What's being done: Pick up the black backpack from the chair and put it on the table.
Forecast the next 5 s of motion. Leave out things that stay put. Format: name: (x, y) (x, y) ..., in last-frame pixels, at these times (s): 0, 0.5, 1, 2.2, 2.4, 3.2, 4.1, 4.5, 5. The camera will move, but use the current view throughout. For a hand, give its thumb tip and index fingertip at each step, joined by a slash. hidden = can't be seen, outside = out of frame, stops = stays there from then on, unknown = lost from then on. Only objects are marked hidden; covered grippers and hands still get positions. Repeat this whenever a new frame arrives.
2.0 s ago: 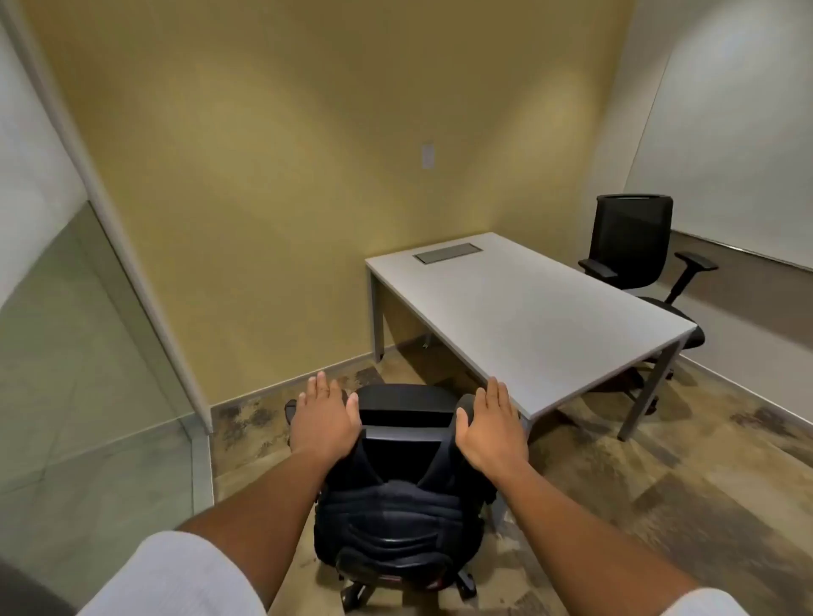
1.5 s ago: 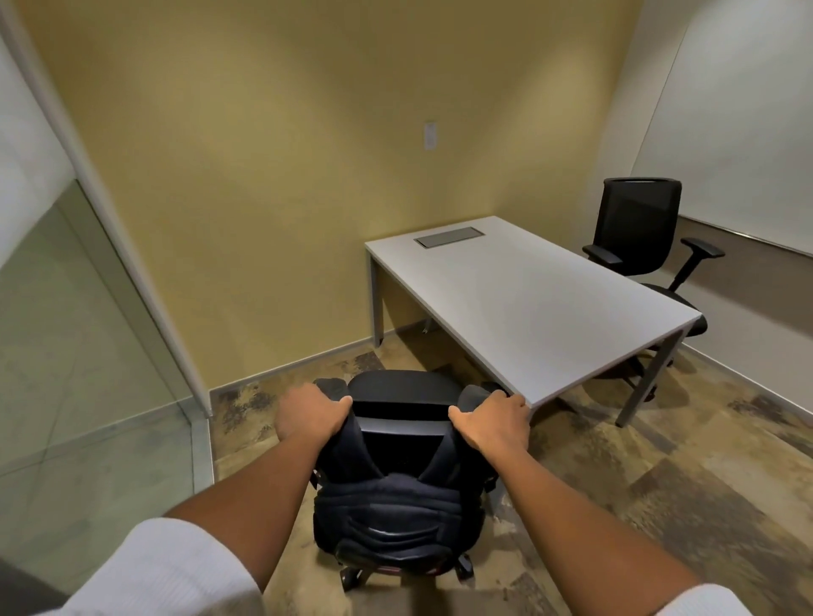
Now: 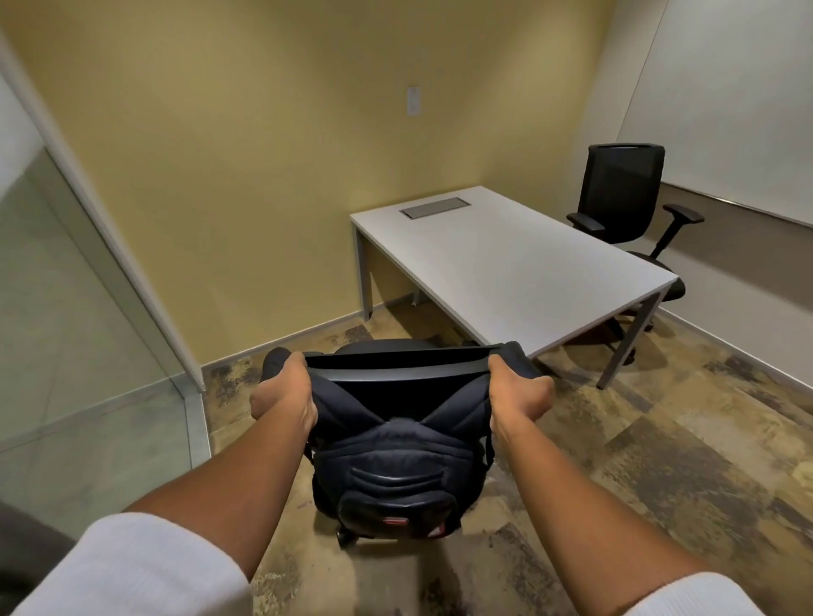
black backpack with red logo: (399, 472) (427, 522) (400, 473) (170, 290) (157, 257) (230, 186) (271, 161) (289, 158) (326, 167)
left hand: (308, 359)/(295, 380) (279, 342)/(273, 368) (201, 297)/(233, 329) outside outside (96, 43)/(123, 66) (205, 67)/(215, 82) (230, 67)/(238, 81) (279, 88)/(283, 99)
right hand: (491, 351)/(523, 373) (473, 325)/(494, 320) (432, 129)/(443, 127) (293, 31)/(295, 91) (282, 16)/(266, 67) (293, 50)/(287, 79) (308, 75)/(300, 91) (323, 78)/(315, 92) (356, 96)/(349, 106)

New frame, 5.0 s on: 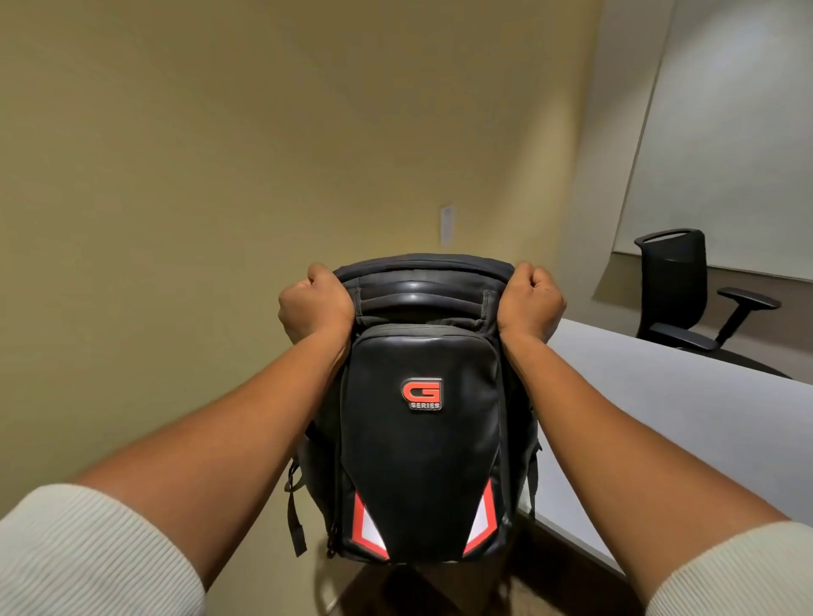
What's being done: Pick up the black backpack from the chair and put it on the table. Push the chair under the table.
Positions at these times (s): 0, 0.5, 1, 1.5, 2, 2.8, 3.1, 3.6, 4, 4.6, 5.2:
black backpack with red logo: (419, 411) (438, 354) (454, 345) (457, 330) (458, 337) (465, 320) (458, 321) stops
left hand: (308, 276)/(327, 302) (371, 248)/(386, 261) (404, 248)/(411, 254) (427, 269)/(435, 270) (431, 272)/(443, 276) (442, 280)/(445, 282) (469, 292)/(472, 292) (526, 350)/(525, 347) (602, 406)/(595, 393) (754, 502)/(733, 475) outside
right hand: (525, 272)/(519, 298) (510, 246)/(495, 254) (504, 243)/(497, 245) (486, 240)/(484, 245) (493, 249)/(485, 258) (490, 286)/(497, 281) (514, 306)/(523, 299) (583, 360)/(593, 345) (660, 431)/(674, 409) outside outside

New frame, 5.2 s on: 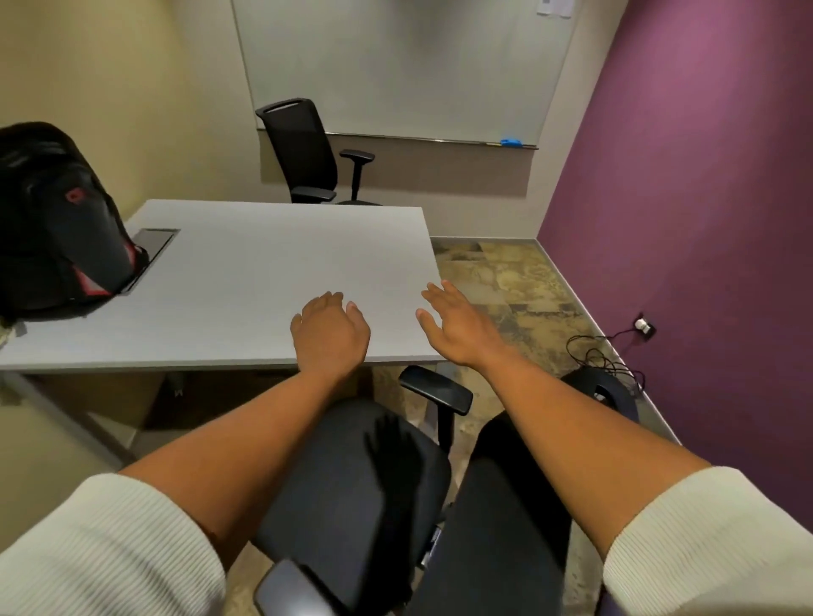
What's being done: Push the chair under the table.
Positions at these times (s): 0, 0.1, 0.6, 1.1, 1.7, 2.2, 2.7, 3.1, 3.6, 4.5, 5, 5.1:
left hand: (350, 304)/(338, 296) (367, 308)/(353, 299) (399, 306)/(381, 297) (438, 355)/(414, 356) (560, 477)/(541, 491) (571, 486)/(530, 492) (532, 472)/(488, 479) (463, 452)/(412, 457) (357, 418)/(319, 418) (248, 359)/(211, 354) (198, 344)/(179, 332) (188, 339)/(170, 328)
right hand: (421, 311)/(425, 290) (432, 310)/(436, 289) (455, 302)/(454, 283) (479, 337)/(460, 318) (577, 407)/(546, 394) (582, 410)/(546, 393) (551, 402)/(517, 382) (499, 397)/(471, 373) (420, 387)/(408, 355) (316, 356)/(334, 327) (271, 344)/(298, 319) (262, 342)/(291, 319)

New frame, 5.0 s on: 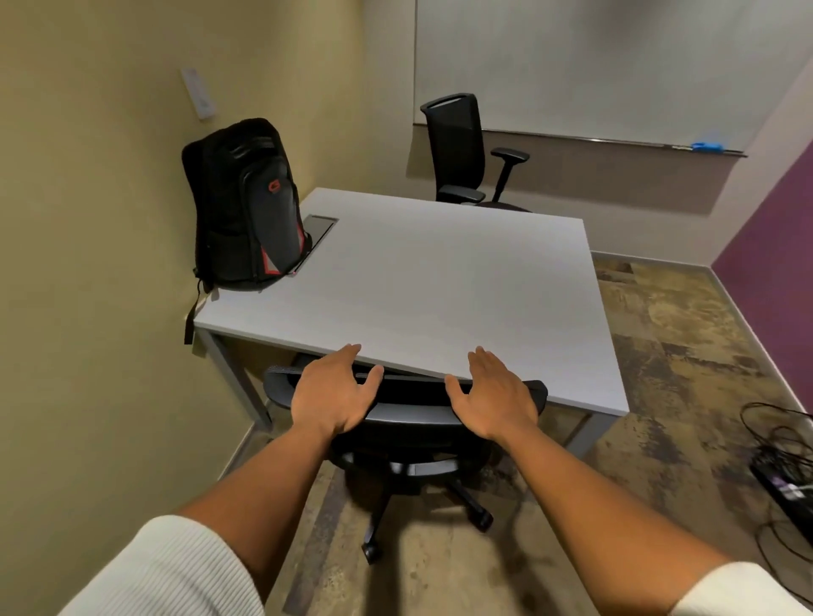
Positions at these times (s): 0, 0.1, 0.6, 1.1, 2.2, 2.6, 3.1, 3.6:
black office chair: (409, 439) (409, 439) (409, 439) (349, 409) (361, 369) (363, 367) (357, 383) (357, 383)
left hand: (380, 363)/(358, 342) (371, 356)/(349, 335) (339, 342)/(329, 321) (336, 330)/(328, 309) (347, 297)/(337, 282) (342, 296)/(335, 280) (337, 268)/(336, 248) (326, 263)/(327, 244)
right hand: (448, 376)/(473, 349) (439, 373)/(465, 348) (407, 367)/(442, 346) (404, 353)/(437, 336) (412, 315)/(438, 302) (415, 310)/(444, 300) (406, 283)/(430, 267) (400, 278)/(420, 258)

